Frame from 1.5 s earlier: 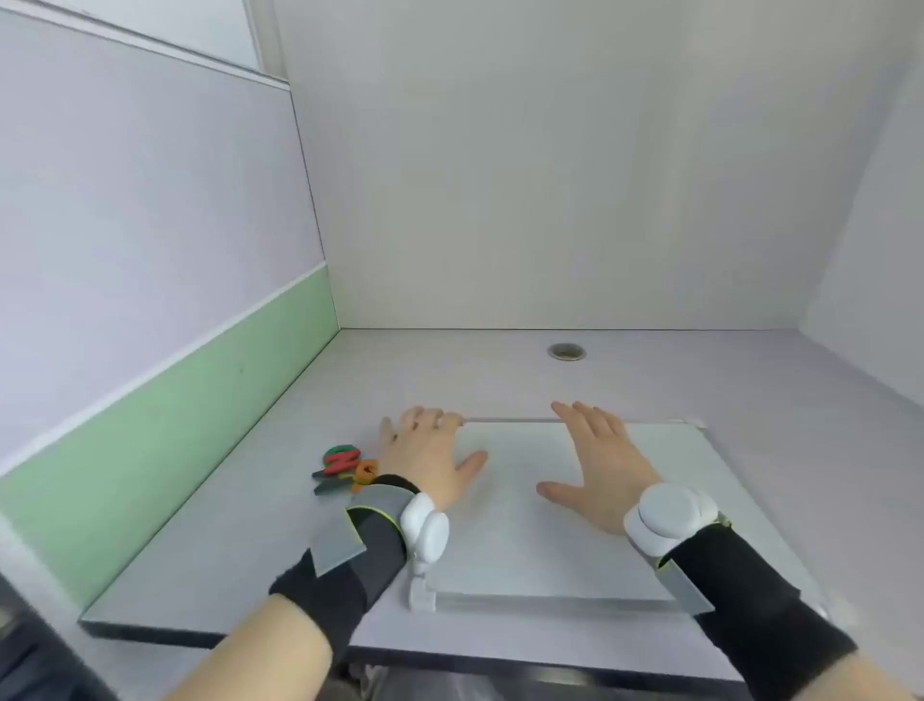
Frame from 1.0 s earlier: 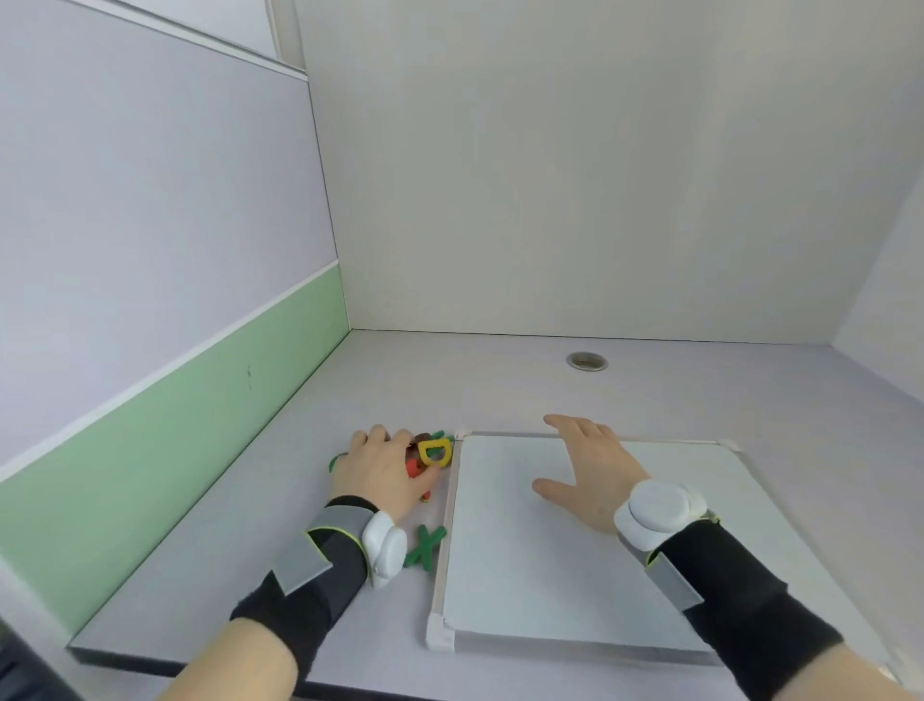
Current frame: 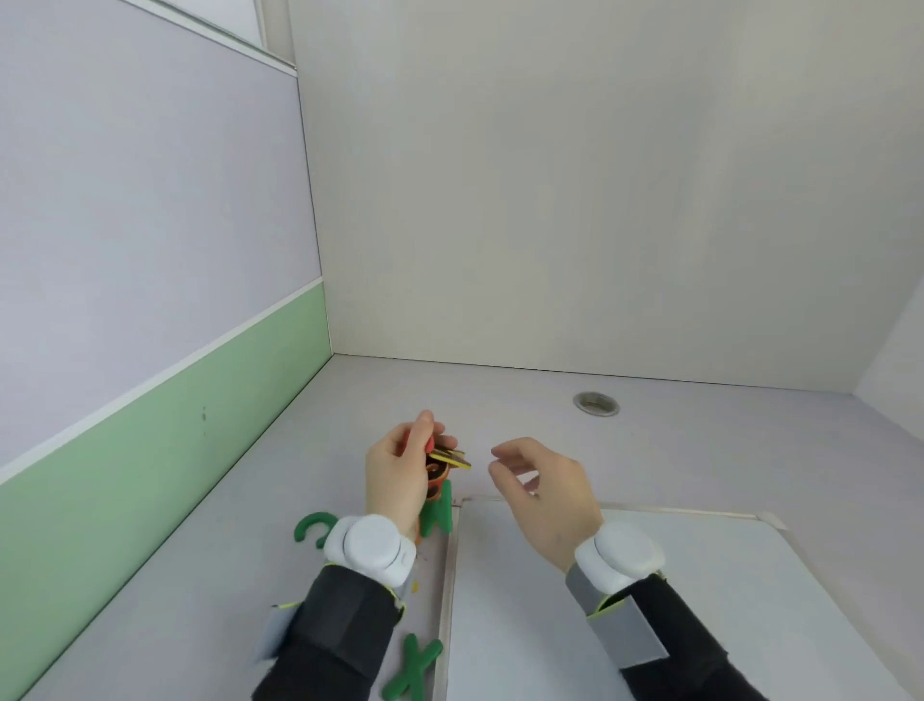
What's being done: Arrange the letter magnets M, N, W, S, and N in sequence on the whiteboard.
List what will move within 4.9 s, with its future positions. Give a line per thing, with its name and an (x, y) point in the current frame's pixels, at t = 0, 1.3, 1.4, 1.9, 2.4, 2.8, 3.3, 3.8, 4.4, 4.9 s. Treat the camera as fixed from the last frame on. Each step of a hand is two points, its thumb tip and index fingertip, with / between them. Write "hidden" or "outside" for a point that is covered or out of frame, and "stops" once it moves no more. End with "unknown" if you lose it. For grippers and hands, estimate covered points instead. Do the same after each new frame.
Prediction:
green letter M magnet: (437, 510) (494, 524) (494, 523) (479, 515) stops
yellow letter N magnet: (452, 458) (454, 461) (454, 461) (457, 463) (468, 464) (481, 477) (493, 498) (532, 505) (529, 524) (525, 522)
red letter W magnet: hidden (419, 451) (418, 450) (422, 451) (432, 449) (445, 457) (464, 466) stops
left hand: (426, 414)/(443, 436) (425, 421)/(441, 447) (425, 421)/(441, 445) (429, 421)/(446, 447) (441, 420)/(455, 447) (467, 433)/(469, 456) (491, 449)/(491, 461) (481, 447)/(482, 465) (477, 445)/(483, 468) (473, 441)/(483, 467)
right hand: (493, 462)/(490, 451) (496, 540)/(488, 484) (500, 541)/(490, 489) (499, 527)/(481, 491) (495, 526)/(480, 489) (493, 481)/(493, 464) (500, 490)/(504, 482) (550, 508)/(545, 503) (543, 532)/(522, 497) (537, 527)/(522, 498)

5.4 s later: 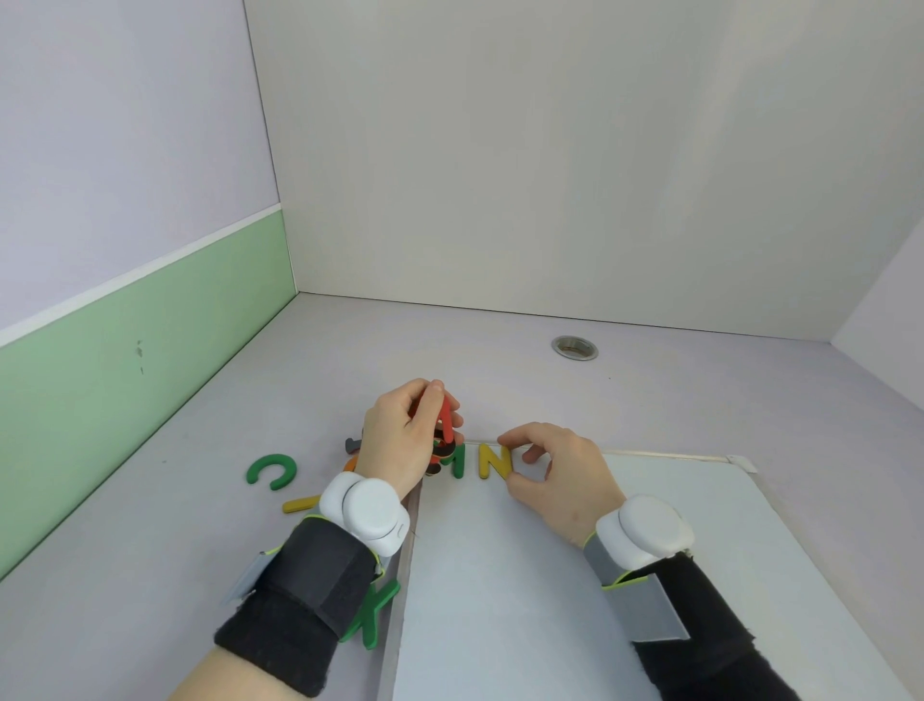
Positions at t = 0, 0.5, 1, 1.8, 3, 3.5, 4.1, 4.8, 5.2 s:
red letter W magnet: (445, 419) (483, 442) (475, 443) (552, 447) (543, 463) (543, 465) (545, 467) stops
orange letter S magnet: hidden hidden hidden (464, 466) (463, 466) (463, 462) (469, 457) (557, 451) (572, 465)
left hand: (434, 382)/(454, 408) (488, 405)/(502, 413) (513, 426)/(501, 410) (493, 412)/(487, 421) (489, 409)/(485, 424) (469, 407)/(483, 420) (482, 408)/(488, 422) (559, 412)/(558, 407) (572, 416)/(570, 407)
right hand: (507, 470)/(493, 441) (503, 442)/(503, 425) (499, 463)/(486, 423) (568, 455)/(571, 432) (531, 468)/(541, 431) (525, 482)/(540, 434) (530, 481)/(547, 431) (595, 454)/(580, 420) (574, 457)/(575, 446)

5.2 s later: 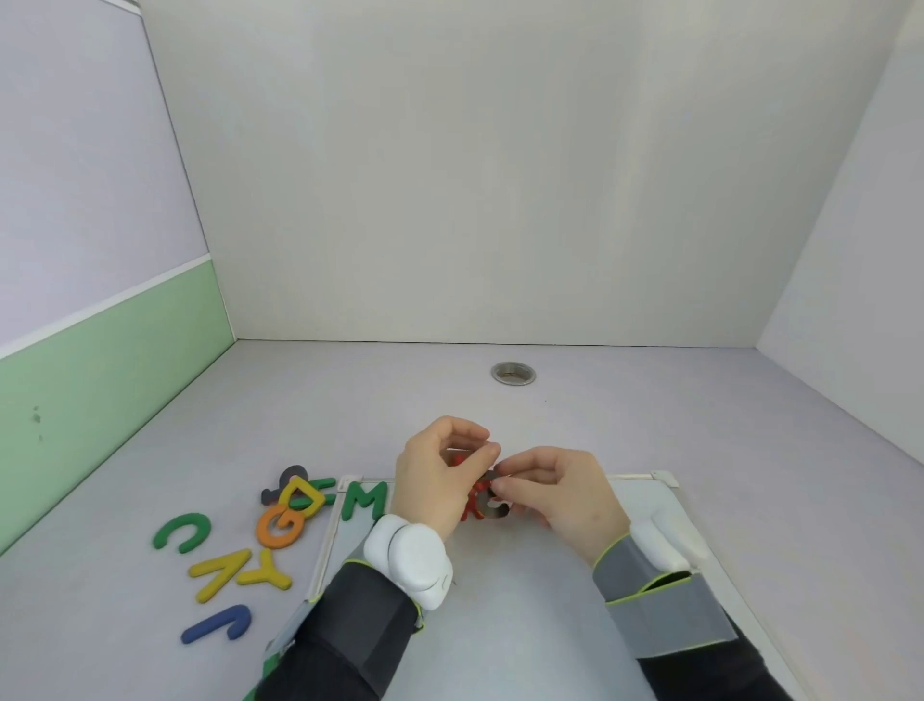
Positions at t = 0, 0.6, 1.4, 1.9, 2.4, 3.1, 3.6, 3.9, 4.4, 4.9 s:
orange letter S magnet: (492, 494) (525, 495) (522, 498) stops
red letter N magnet: (459, 460) (477, 463) (477, 457) (496, 469) (515, 478) (563, 498) stops
left hand: (491, 445)/(488, 436) (470, 444)/(464, 424) (465, 447)/(467, 417) (486, 457)/(467, 401) (491, 456)/(480, 412) (524, 489)/(519, 460) (524, 493)/(518, 472) stops
right hand: (493, 486)/(495, 475) (534, 501)/(528, 498) (526, 505)/(515, 476) (514, 500)/(516, 451) (520, 499)/(516, 456) (568, 510)/(561, 470) (570, 505)/(560, 474) (569, 505)/(561, 476) (559, 501)/(561, 481) (556, 496)/(562, 481)

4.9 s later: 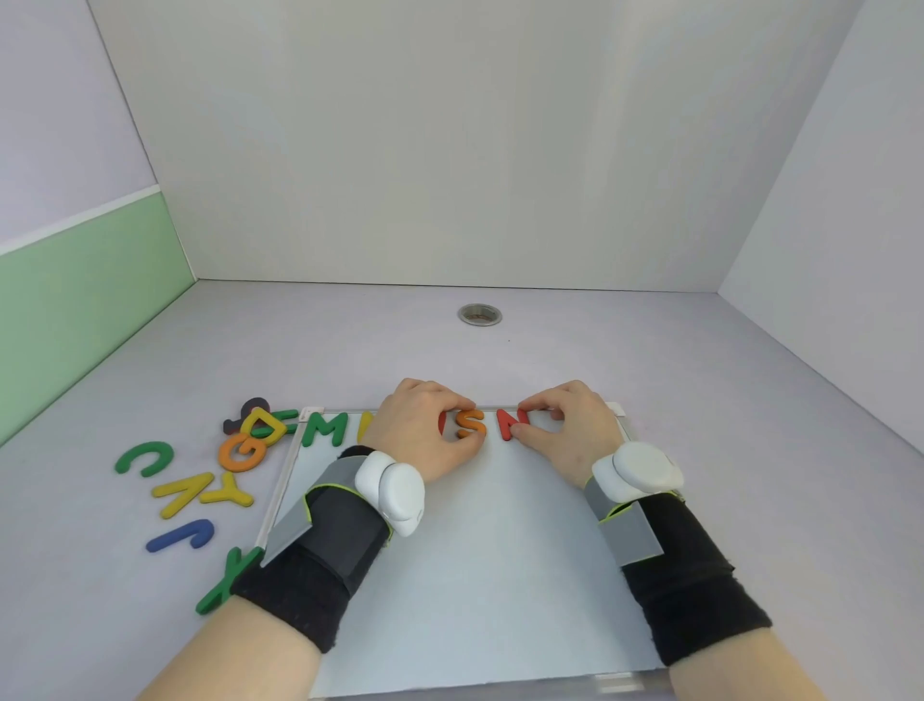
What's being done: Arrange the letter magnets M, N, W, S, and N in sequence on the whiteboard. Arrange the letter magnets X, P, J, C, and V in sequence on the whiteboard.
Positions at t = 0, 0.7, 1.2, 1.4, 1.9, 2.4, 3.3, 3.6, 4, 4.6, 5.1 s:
red letter P magnet with dark back: (247, 413) (247, 413) (247, 413) (247, 413) (238, 432) (206, 423) (142, 405) (146, 413) (74, 413) (99, 414) (40, 411)
yellow letter V magnet: (182, 491) (182, 491) (182, 491) (182, 491) (182, 491) (182, 491) (182, 491) (182, 491) (182, 491) (136, 417) (92, 403)
yellow letter Y magnet: (228, 491) (228, 491) (228, 491) (228, 491) (228, 491) (228, 491) (218, 435) (162, 418) (103, 401) hidden hidden
bunch of orange, yellow and green letter magnets: (256, 435) (256, 435) (256, 435) (250, 436) (257, 429) (189, 417) (182, 430) (183, 442) (124, 413) (137, 416) (86, 407)
left hand: (475, 423)/(476, 402) (326, 421)/(326, 391) (215, 436)/(185, 395) (190, 434)/(173, 397) (187, 435)/(185, 405) (132, 395)/(159, 382) (144, 403)/(148, 389) (151, 401)/(167, 400) (76, 394)/(75, 386) (110, 398)/(101, 391) (55, 387)/(42, 386)
right hand: (509, 423)/(516, 411) (463, 402)/(477, 379) (225, 448)/(247, 369) (206, 470)/(204, 388) (228, 443)/(221, 426) (139, 421)/(138, 398) (227, 437)/(223, 421) (176, 424)/(165, 393) (164, 457)/(168, 417) (148, 408)/(143, 392) (172, 413)/(159, 394)

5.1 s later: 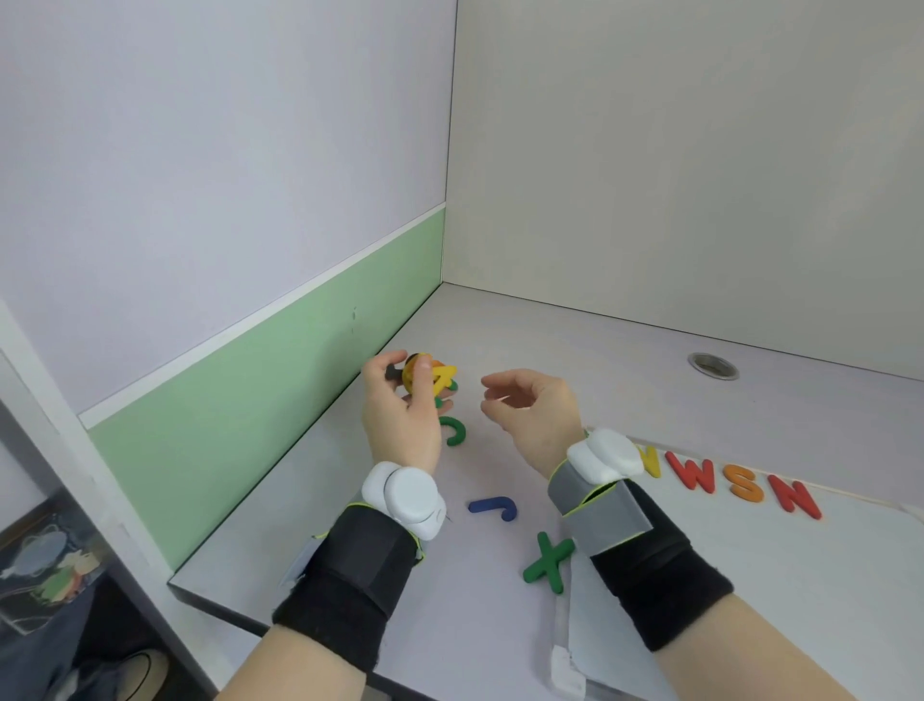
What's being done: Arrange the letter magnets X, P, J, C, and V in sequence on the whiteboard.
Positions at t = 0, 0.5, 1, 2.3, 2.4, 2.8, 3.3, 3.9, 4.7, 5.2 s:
green letter X magnet: (549, 562) (549, 562) (549, 562) (549, 562) (544, 563) (552, 572) (615, 542) (912, 520) (867, 515) (859, 506)
blue letter J magnet: (494, 506) (494, 506) (494, 506) (494, 506) (494, 506) (495, 506) (546, 464) (824, 483) (769, 457) (755, 452)
green letter C magnet: (452, 431) (452, 442) (456, 444) (459, 427) (459, 437) (481, 498) (539, 476) (839, 492) (772, 466) (753, 457)
bunch of orange, yellow and green letter magnets: (427, 379) (434, 385) (428, 382) (448, 407) (454, 419) (471, 479) (520, 455) (797, 469) (735, 452) (723, 445)
left hand: (420, 358)/(409, 355) (427, 365)/(414, 359) (417, 362)/(406, 359) (477, 399)/(467, 404) (487, 423)/(479, 426) (487, 511)/(489, 496) (539, 479)/(543, 470) (822, 494)/(827, 485) (760, 467)/(773, 458) (746, 459)/(758, 451)
right hand: (487, 399)/(481, 381) (482, 439)/(463, 440) (459, 448)/(459, 451) (525, 545)/(544, 503) (534, 559)/(553, 521) (555, 548)/(554, 528) (610, 510)/(616, 485) (915, 498)/(918, 470) (829, 529)/(829, 474) (817, 517)/(813, 478)

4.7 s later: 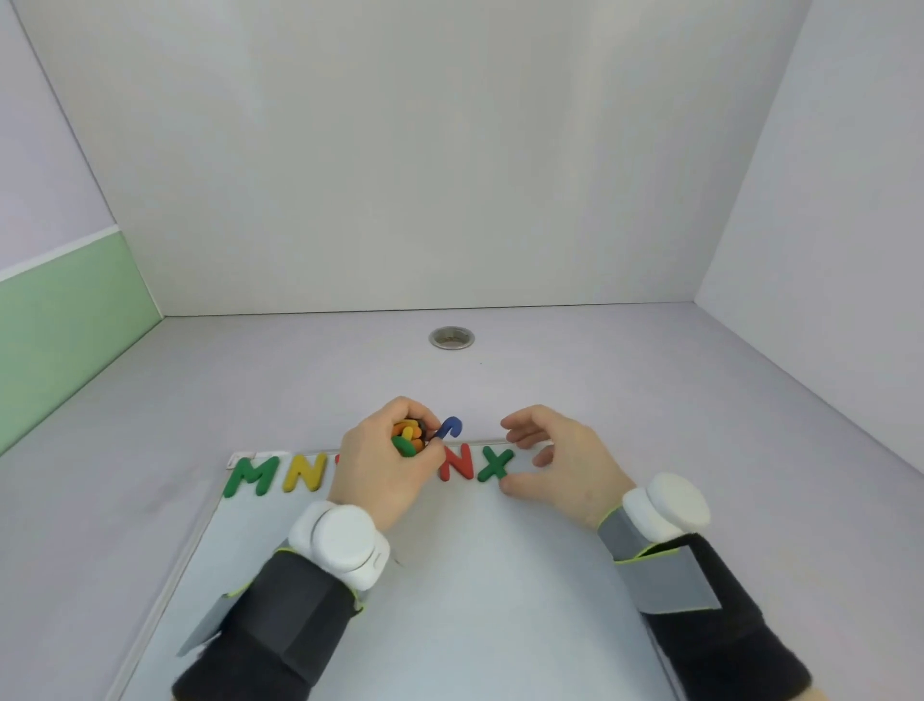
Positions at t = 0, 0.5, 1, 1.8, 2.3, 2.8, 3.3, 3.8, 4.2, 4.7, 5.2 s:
green letter X magnet: (495, 464) (474, 462) (483, 461) stops
red letter P magnet with dark back: hidden hidden hidden (442, 429) (458, 437) (469, 430) (542, 443) (534, 455) (537, 452) (541, 450) (597, 434)
blue letter J magnet: (449, 426) (437, 425) (437, 426) (467, 444) (463, 441) (459, 438) (455, 434) (454, 437) (454, 437) (463, 437) (535, 425)
green letter C magnet: (404, 447) (394, 442) (393, 443) (422, 457) (428, 462) (429, 461) (417, 454) (418, 454) (418, 455) (428, 453) (511, 443)
bunch of orange, yellow and green letter magnets: (409, 434) (399, 430) (397, 431) (431, 442) (441, 450) (439, 449) (425, 442) (425, 442) (425, 442) (435, 442) (514, 432)
left hand: (437, 440)/(438, 430) (425, 436)/(426, 427) (425, 440)/(427, 430) (475, 459)/(472, 416) (470, 453)/(491, 394) (472, 457)/(483, 412) (453, 442)/(465, 429) (453, 441)/(462, 430) (454, 442)/(462, 434) (461, 442)/(470, 432) (532, 430)/(537, 422)
right hand: (500, 479)/(499, 425) (491, 470)/(482, 435) (494, 469)/(479, 427) (483, 455)/(481, 440) (481, 445)/(469, 441) (474, 444)/(481, 442) (555, 449)/(549, 444) (523, 468)/(523, 430) (530, 465)/(523, 423) (535, 460)/(526, 416) (558, 430)/(554, 399)

